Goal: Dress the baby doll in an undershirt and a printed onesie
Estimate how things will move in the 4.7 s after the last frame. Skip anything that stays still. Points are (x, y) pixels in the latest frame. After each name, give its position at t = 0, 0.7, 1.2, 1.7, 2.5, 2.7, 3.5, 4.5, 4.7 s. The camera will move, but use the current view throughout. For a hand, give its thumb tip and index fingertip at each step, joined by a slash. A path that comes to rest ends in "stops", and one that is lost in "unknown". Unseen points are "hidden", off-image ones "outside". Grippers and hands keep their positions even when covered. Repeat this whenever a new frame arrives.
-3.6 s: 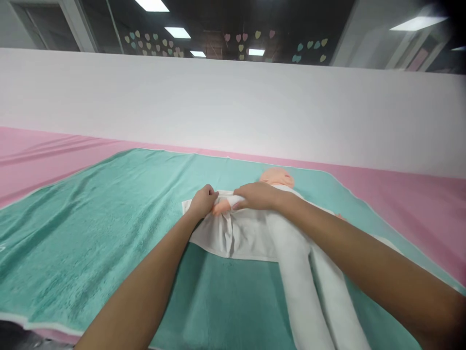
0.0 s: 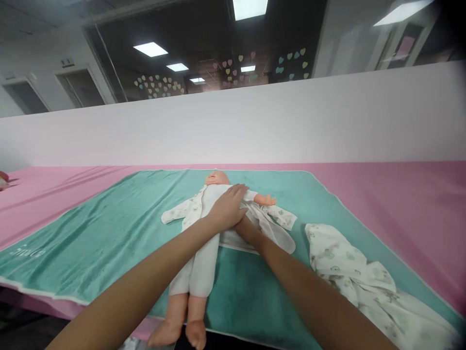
baby doll: (208, 222) (208, 216) (209, 218) (204, 230) (224, 215) (232, 211) (224, 221) stops
white printed baby shirt: hidden (235, 218) (234, 212) (220, 212) (224, 198) (230, 196) (225, 203) stops
white printed baby pants: (364, 287) (364, 287) (364, 287) (364, 287) (364, 287) (364, 287) (351, 277) hidden hidden
left hand: (245, 209)/(249, 192) (240, 194)/(246, 193) (246, 200)/(246, 196) (220, 185)/(223, 187) (213, 205)/(214, 194) (220, 211)/(216, 197) (216, 218)/(207, 229) unknown

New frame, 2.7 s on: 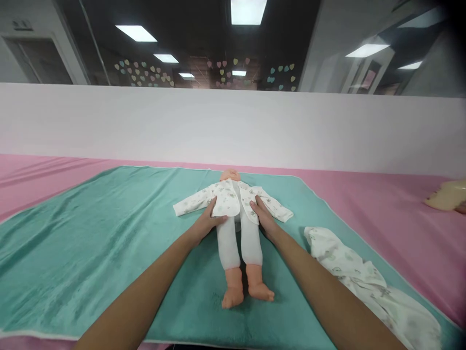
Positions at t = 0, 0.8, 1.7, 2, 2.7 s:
baby doll: (236, 214) (232, 225) stops
white printed baby pants: (368, 284) (357, 277) hidden hidden hidden
left hand: (226, 214)/(218, 199) (225, 222)/(215, 234) unknown
right hand: (252, 202)/(253, 194) (344, 293)/(345, 288) unknown

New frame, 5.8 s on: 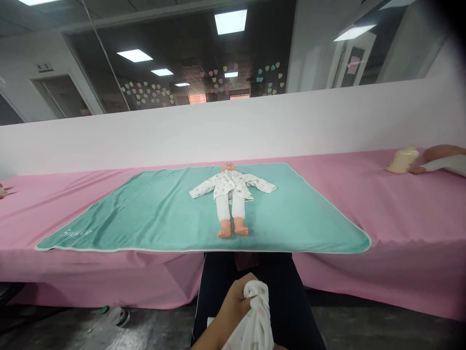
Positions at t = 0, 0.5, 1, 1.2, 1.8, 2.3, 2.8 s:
white printed baby pants: (255, 319) (267, 331) (227, 268) (229, 238) (238, 240) (242, 238) (237, 223)
left hand: (262, 295)/(256, 297) (281, 335)/(284, 328) (231, 233)/(230, 234) (230, 222)/(235, 212) (233, 227)/(236, 219) (245, 219)/(239, 208) (237, 205)/(238, 202)

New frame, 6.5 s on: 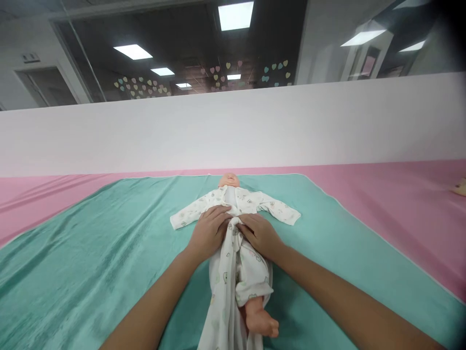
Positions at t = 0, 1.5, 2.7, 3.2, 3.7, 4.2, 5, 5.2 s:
white printed baby pants: (237, 272) (231, 264) (219, 265) (222, 259) (223, 253) (225, 254) (228, 256) (230, 257)
left hand: (227, 220)/(236, 218) (210, 227)/(209, 227) (213, 206)/(224, 209) (214, 209)/(224, 213) (214, 212)/(224, 212) (218, 223)/(223, 213) (216, 224)/(217, 206) (219, 246)/(219, 208)
right hand: (239, 225)/(236, 228) (257, 210)/(260, 215) (218, 227)/(220, 228) (220, 239)/(215, 235) (220, 234)/(211, 228) (222, 238)/(211, 231) (216, 244)/(216, 239) (211, 237)/(213, 235)

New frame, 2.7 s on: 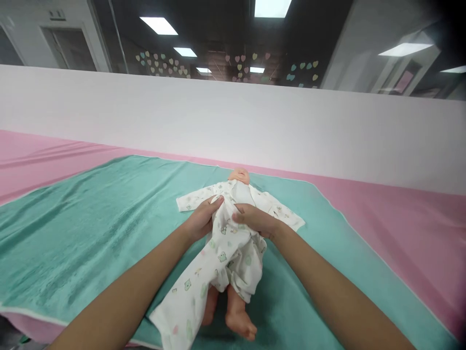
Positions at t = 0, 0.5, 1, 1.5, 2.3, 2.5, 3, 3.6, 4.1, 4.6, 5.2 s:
baby doll: (234, 224) (234, 224) (234, 224) (234, 224) (234, 224) (234, 224) (234, 224) (235, 239) (236, 236) (233, 230) (233, 230)
white printed baby pants: (224, 255) (227, 250) (230, 244) (232, 245) (235, 247) (237, 249) (233, 257) (216, 293) (224, 295) (220, 294) (224, 281)
left hand: (225, 197)/(234, 203) (225, 200)/(233, 206) (226, 203)/(234, 205) (229, 214)/(233, 206) (227, 215)/(228, 198) (227, 237)/(231, 200) (209, 234)/(213, 226) (205, 326)/(203, 322) (214, 316)/(207, 310) (210, 292)/(205, 292) (198, 284)/(193, 277)
right hand: (229, 219)/(228, 220) (229, 230)/(223, 225) (230, 226)/(220, 218) (231, 229)/(220, 221) (226, 234)/(225, 230) (223, 226)/(223, 225) (227, 242)/(224, 233) (213, 284)/(219, 257) (214, 291)/(223, 266) (216, 297)/(219, 271) (222, 290)/(221, 269)

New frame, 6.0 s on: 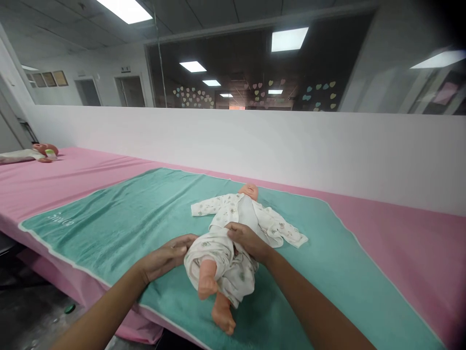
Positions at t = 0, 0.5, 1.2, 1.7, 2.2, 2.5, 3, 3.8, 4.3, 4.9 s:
baby doll: (237, 238) (237, 238) (237, 238) (237, 238) (240, 227) (237, 225) (236, 225) (238, 216) (245, 219) (242, 225)
white printed baby pants: (221, 262) (219, 268) (219, 261) (225, 257) (234, 252) (229, 252) (229, 251) (234, 240) (245, 247) (242, 252)
left hand: (194, 243)/(203, 243) (224, 222)/(228, 212) (221, 228)/(226, 228) (221, 219)/(221, 215) (232, 213)/(233, 206) (230, 204)/(229, 203) (222, 218)/(224, 218) (222, 213)/(228, 212) (233, 215)/(228, 216) (232, 212)/(233, 208)
right hand: (226, 233)/(224, 238) (217, 250)/(209, 250) (231, 225)/(228, 220) (244, 226)/(247, 210) (256, 215)/(253, 212) (253, 214)/(256, 210) (256, 220)/(259, 230) (257, 227)/(256, 224) unknown

